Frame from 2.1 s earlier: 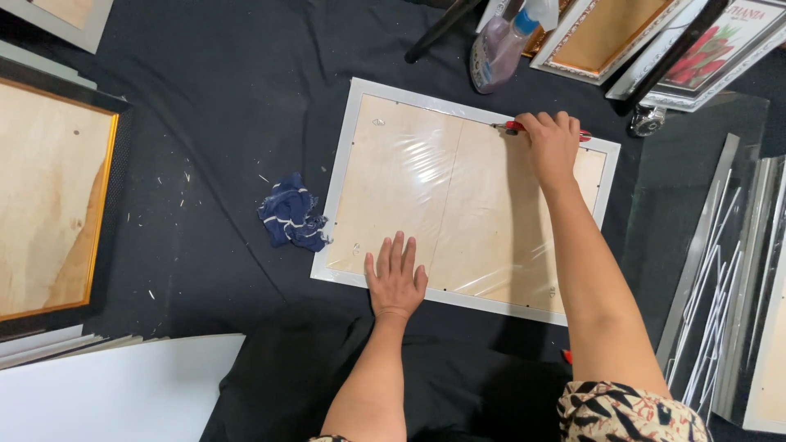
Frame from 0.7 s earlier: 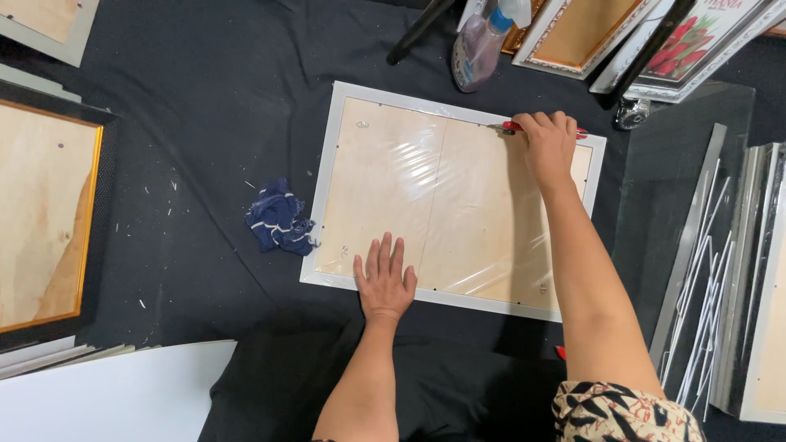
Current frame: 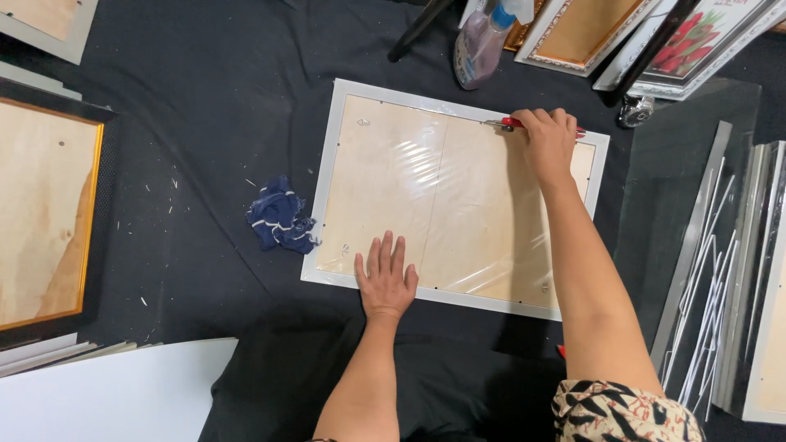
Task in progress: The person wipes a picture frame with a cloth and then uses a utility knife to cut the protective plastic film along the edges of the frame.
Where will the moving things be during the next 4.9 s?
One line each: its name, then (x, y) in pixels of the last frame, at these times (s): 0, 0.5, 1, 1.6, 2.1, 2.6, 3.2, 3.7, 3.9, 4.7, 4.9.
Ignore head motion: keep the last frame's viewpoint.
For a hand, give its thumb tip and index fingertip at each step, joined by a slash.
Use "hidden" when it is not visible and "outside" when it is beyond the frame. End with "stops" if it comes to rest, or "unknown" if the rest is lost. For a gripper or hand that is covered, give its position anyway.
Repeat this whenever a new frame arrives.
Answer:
red utility knife: (534, 128) (546, 129) (546, 130) (564, 133) (579, 135) (593, 140) (600, 141) (614, 141) (621, 142) (631, 146) (637, 149)
right hand: (520, 126)/(514, 119) (531, 129)/(523, 122) (532, 129)/(524, 122) (546, 133)/(540, 123) (557, 136)/(556, 126) (567, 138)/(570, 130) (578, 140)/(578, 131) (594, 135)/(593, 132) (602, 135)/(600, 132) (611, 142)/(608, 136) (617, 144)/(616, 137)

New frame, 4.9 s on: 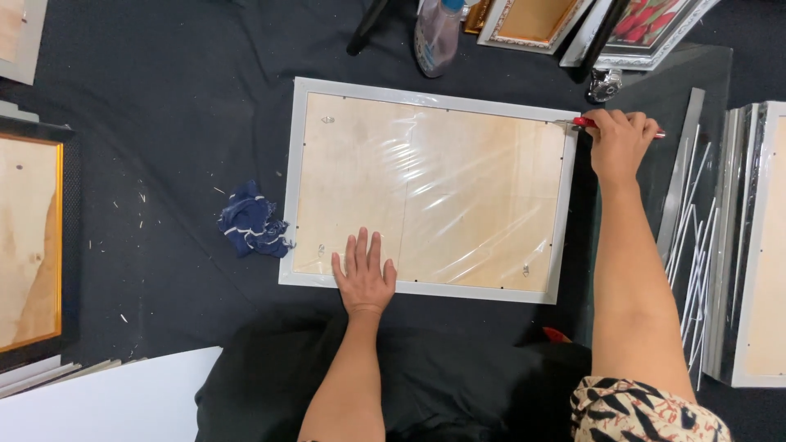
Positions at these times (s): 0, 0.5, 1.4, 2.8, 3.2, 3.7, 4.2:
red utility knife: (612, 126) (616, 127) (613, 127) (551, 270) (543, 264) (542, 269) (548, 270)
clear plastic film: (426, 193) (426, 193) (426, 193) (425, 201) (466, 199) (358, 180) (192, 171)
left hand: (388, 262)/(374, 231) (387, 262)/(374, 232) (386, 261)/(376, 235) (375, 256)/(370, 243) (500, 290)/(507, 263) (310, 242)/(320, 220) (74, 220)/(67, 229)
right hand: (591, 123)/(589, 116) (596, 125)/(592, 119) (586, 120)/(587, 116) (562, 250)/(557, 245) (557, 247)/(551, 242) (555, 251)/(550, 246) (563, 255)/(557, 248)

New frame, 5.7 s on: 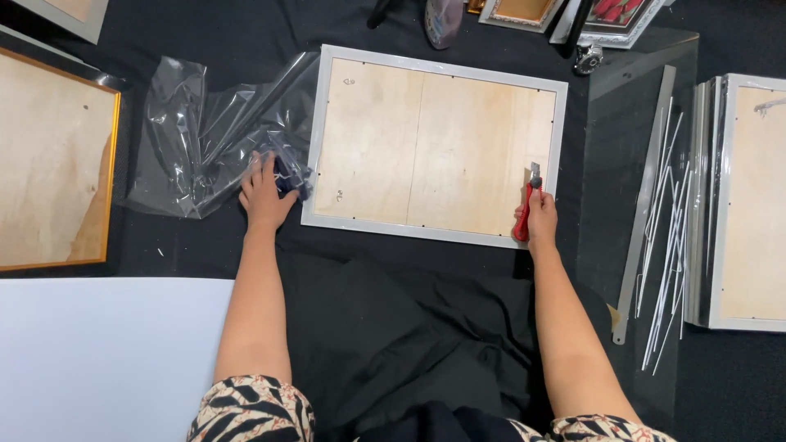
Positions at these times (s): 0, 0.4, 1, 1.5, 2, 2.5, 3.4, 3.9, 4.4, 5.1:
red utility knife: (528, 204) (531, 205) (527, 206) (515, 212) (514, 195) (529, 225) (519, 213) (519, 216) (524, 222) (524, 226)
dark blue cloth with white stripes: (285, 173) (259, 194) (261, 211) stops
left hand: (295, 191)/(271, 152) (257, 200)/(234, 198) (298, 195)/(262, 170) (319, 193)/(290, 177) (420, 229)/(424, 204) (478, 250)/(492, 227) (480, 237)/(489, 226) stops
right hand: (539, 189)/(529, 193) (542, 189)/(532, 194) (550, 183)/(532, 191) (521, 191)/(511, 201) (515, 192)/(512, 188) (520, 227)/(531, 225) (508, 223)/(516, 212) (516, 227)/(522, 214) (526, 235)/(524, 220) (529, 235)/(524, 221)

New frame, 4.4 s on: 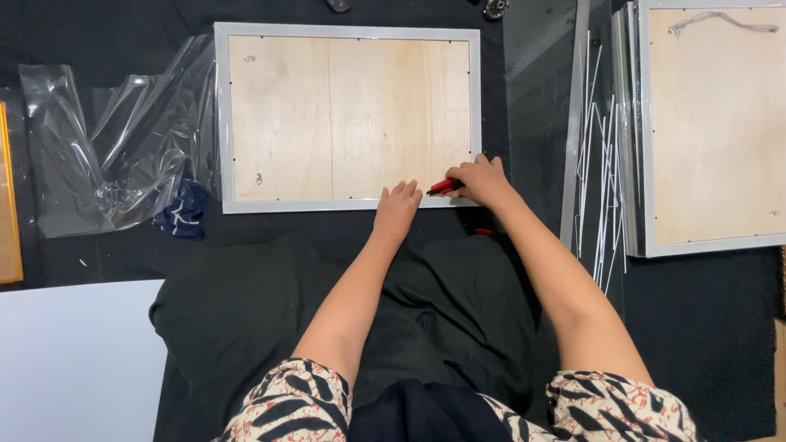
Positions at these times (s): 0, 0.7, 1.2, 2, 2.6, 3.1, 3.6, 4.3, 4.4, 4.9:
red utility knife: (451, 184) (451, 188) (446, 191) (447, 194) (447, 205) (453, 186) (380, 181) (367, 177) (366, 178) (369, 189)
left hand: (411, 204)/(419, 192) (410, 206)/(419, 194) (413, 203)/(425, 189) (414, 205)/(426, 192) (414, 205)/(426, 192) (397, 207)/(410, 179) (337, 202)/(342, 174) stops
right hand: (455, 196)/(451, 182) (457, 196)/(451, 183) (455, 199)/(447, 186) (455, 205)/(450, 190) (452, 218)/(447, 200) (455, 196)/(455, 179) (372, 186)/(382, 179) (368, 186)/(364, 175) (372, 187)/(363, 175) (373, 201)/(362, 186)

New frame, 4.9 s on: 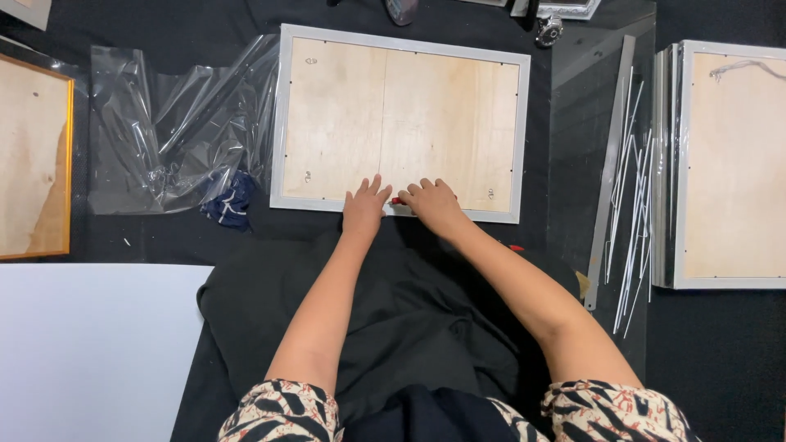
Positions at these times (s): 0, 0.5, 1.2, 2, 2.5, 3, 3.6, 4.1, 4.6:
red utility knife: (413, 200) (405, 204) (408, 203) (404, 206) (410, 206) (400, 210) (371, 184) (348, 186) (344, 187)
left hand: (381, 214)/(390, 188) (379, 209)/(391, 198) (377, 208)/(389, 198) (377, 209)/(390, 199) (374, 208)/(385, 196) (376, 208)/(387, 199) (307, 209)/(313, 176) (317, 213)/(330, 180) (315, 210)/(327, 183)
right hand: (415, 212)/(406, 197) (415, 220)/(404, 204) (418, 214)/(405, 197) (414, 218)/(401, 200) (411, 217)/(406, 200) (409, 221)/(397, 205) (369, 192)/(373, 181) (346, 195)/(352, 186) (352, 196)/(342, 181)

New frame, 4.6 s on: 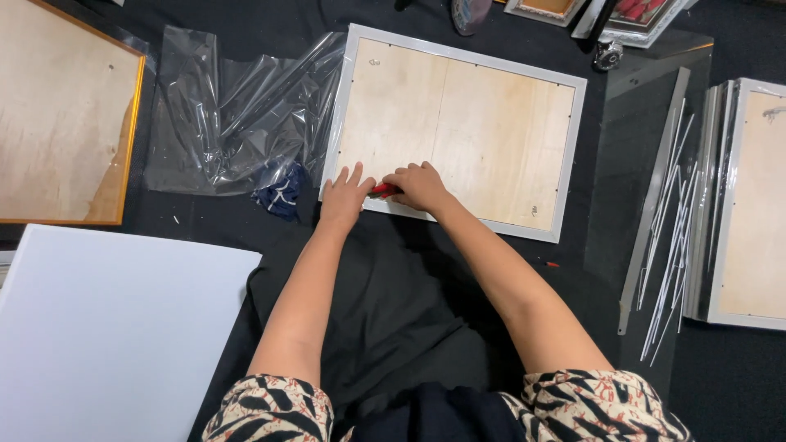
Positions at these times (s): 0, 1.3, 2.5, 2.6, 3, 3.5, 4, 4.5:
red utility knife: (389, 189) (379, 201) (372, 172) (372, 170) (370, 167) (372, 168) (361, 164) (350, 179)
left hand: (357, 209)/(372, 183) (355, 206)/(366, 191) (346, 171)/(333, 147) (345, 172)/(333, 148) (345, 172)/(332, 148) (347, 173)/(334, 150) (344, 173)/(335, 151) (334, 157)/(337, 151)
right hand: (397, 199)/(388, 183) (391, 212)/(382, 199) (363, 167)/(368, 167) (363, 165)/(368, 164) (362, 165)/(366, 160) (363, 165)/(368, 161) (351, 166)/(364, 164) (339, 164)/(346, 170)

